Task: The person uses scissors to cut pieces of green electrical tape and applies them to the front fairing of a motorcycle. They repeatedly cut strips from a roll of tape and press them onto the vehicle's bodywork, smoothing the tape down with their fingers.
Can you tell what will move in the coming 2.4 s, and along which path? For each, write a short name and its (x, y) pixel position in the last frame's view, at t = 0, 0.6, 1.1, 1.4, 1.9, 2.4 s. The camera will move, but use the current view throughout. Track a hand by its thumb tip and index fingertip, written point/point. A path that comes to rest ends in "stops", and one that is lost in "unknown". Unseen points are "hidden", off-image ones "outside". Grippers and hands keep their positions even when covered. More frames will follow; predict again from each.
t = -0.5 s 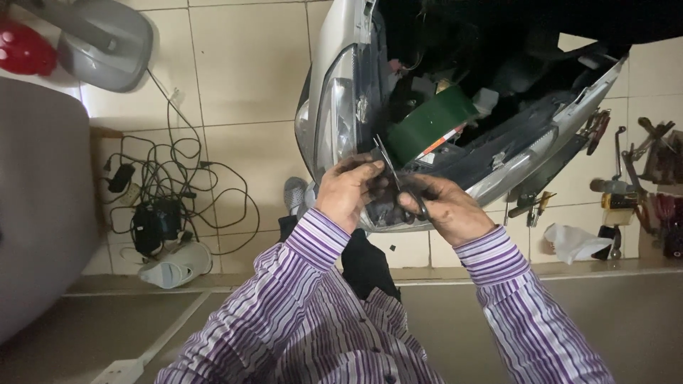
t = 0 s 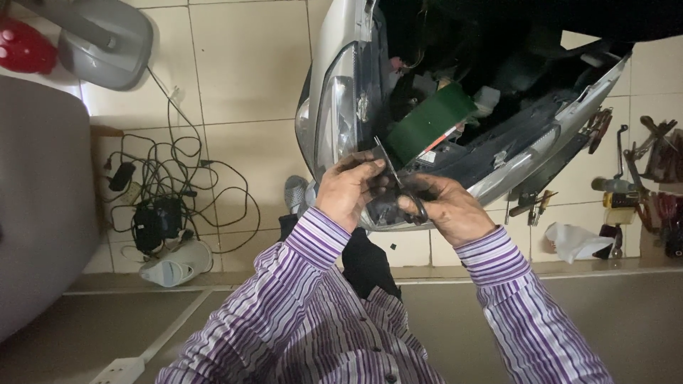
roll of green tape: (431, 123) (431, 123) (434, 125) (431, 129) (414, 121) (414, 121)
left hand: (387, 165)/(377, 156) (385, 164)/(375, 154) (383, 168)/(372, 154) (378, 167)/(373, 156) (371, 169)/(367, 161) (388, 165)/(377, 162)
right hand: (384, 199)/(389, 190) (384, 188)/(385, 191) (388, 191)/(382, 193) (383, 211)/(383, 196) (395, 217)/(397, 191) (385, 222)/(386, 192)

